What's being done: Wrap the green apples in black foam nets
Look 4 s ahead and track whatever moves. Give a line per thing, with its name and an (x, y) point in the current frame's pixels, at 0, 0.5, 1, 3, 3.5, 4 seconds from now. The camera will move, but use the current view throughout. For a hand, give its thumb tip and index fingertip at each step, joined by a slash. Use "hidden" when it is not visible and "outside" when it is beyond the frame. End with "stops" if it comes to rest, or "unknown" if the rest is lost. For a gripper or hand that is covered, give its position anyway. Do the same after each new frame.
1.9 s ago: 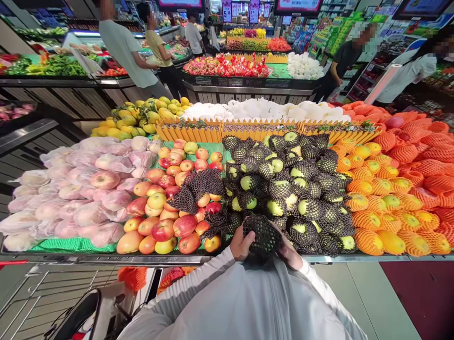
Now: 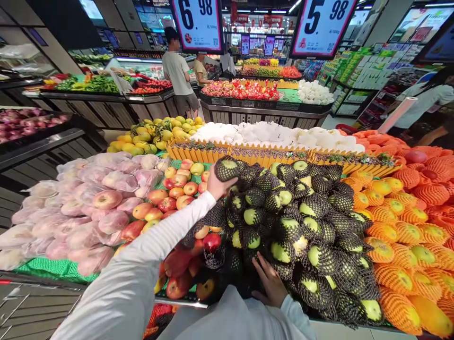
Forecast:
green apple: (228, 169) (251, 164) (237, 167) hidden hidden hidden
black foam net: (228, 170) (252, 164) (237, 167) hidden hidden hidden
green apple: hidden hidden hidden (289, 280) (269, 268) (261, 279)
left hand: (237, 180)/(222, 163) (252, 172)/(246, 158) (233, 196)/(238, 187) (268, 167)/(260, 154) (244, 186)/(247, 167) (213, 210)/(208, 205)
right hand: (255, 294)/(252, 260) (258, 290)/(254, 256) (257, 291)/(253, 255) (294, 293)/(304, 256) (274, 284)/(271, 247) (260, 291)/(266, 262)

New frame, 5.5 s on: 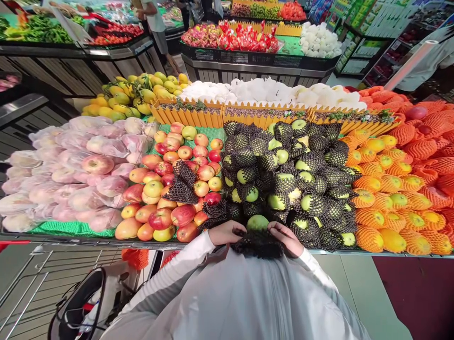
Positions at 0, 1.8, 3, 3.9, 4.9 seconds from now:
green apple: (258, 226) (259, 226) (229, 200) stops
black foam net: (258, 245) (260, 230) (230, 202) (234, 207) (235, 205)
left hand: (247, 242)/(248, 238) (264, 242)/(262, 207) (232, 212)/(227, 186) (234, 215)/(220, 186) (237, 214)/(222, 185)

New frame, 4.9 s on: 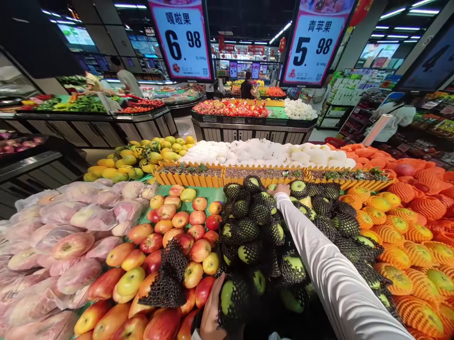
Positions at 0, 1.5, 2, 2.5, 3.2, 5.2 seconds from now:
green apple: (233, 299) (265, 215) hidden hidden hidden hidden
black foam net: (236, 301) (267, 214) hidden hidden hidden hidden
green apple: (272, 190) (334, 320) (264, 330) (268, 323) outside outside
black foam net: (175, 259) (175, 259) (173, 276) (225, 303) outside outside
left hand: (238, 320)/(219, 277) (267, 221)/(264, 199) (177, 278)/(173, 267) (216, 305)/(215, 291) outside unknown
right hand: (267, 187)/(276, 186) (351, 322)/(328, 307) outside/(263, 309) (271, 321)/(274, 308) outside/(288, 336) (293, 337)/(287, 337)

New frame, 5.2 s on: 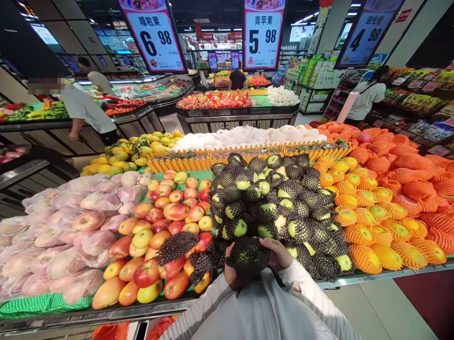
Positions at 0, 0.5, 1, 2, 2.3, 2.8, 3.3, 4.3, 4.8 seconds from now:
green apple: hidden hidden hidden hidden hidden hidden hidden (252, 224) (256, 252)
black foam net: (177, 247) (177, 247) (177, 247) (181, 242) (173, 239) (186, 228) (195, 218) (189, 230) (223, 254)
right hand: (259, 241)/(257, 245) (272, 267)/(266, 259) (262, 248)/(262, 233) (264, 195)/(268, 177) (261, 180)/(274, 164) (251, 174)/(252, 170) (250, 179)/(250, 174) (251, 235)/(254, 212) (258, 265)/(259, 244)

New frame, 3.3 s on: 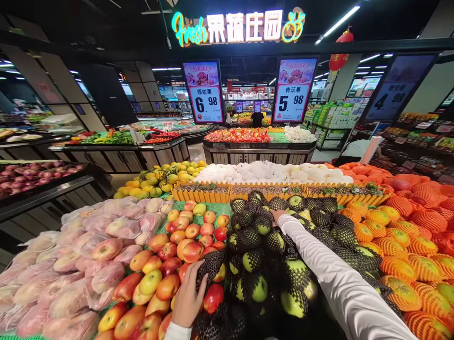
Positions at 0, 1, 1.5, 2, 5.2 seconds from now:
green apple: hidden (278, 287) (280, 330) (283, 335) (323, 201)
black foam net: (210, 267) (203, 287) (241, 338) outside (324, 202)
left hand: (205, 276)/(204, 262) (191, 292)/(189, 282) outside/(241, 293) outside/(281, 332) unknown
right hand: (270, 222)/(270, 214) (276, 309)/(280, 274) outside/(283, 322) unknown

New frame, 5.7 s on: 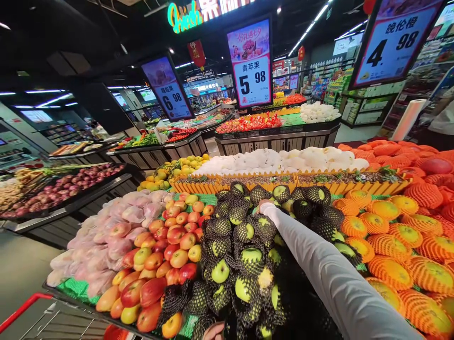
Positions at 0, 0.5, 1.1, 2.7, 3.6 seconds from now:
green apple: (265, 204) (269, 192) (254, 314) (212, 321) (228, 319)
black foam net: (175, 298) (175, 298) (182, 291) hidden (228, 324)
right hand: (254, 201)/(257, 199) (261, 192)/(272, 184) (247, 339)/(250, 290) (213, 327)/(216, 317) (240, 319)/(243, 319)

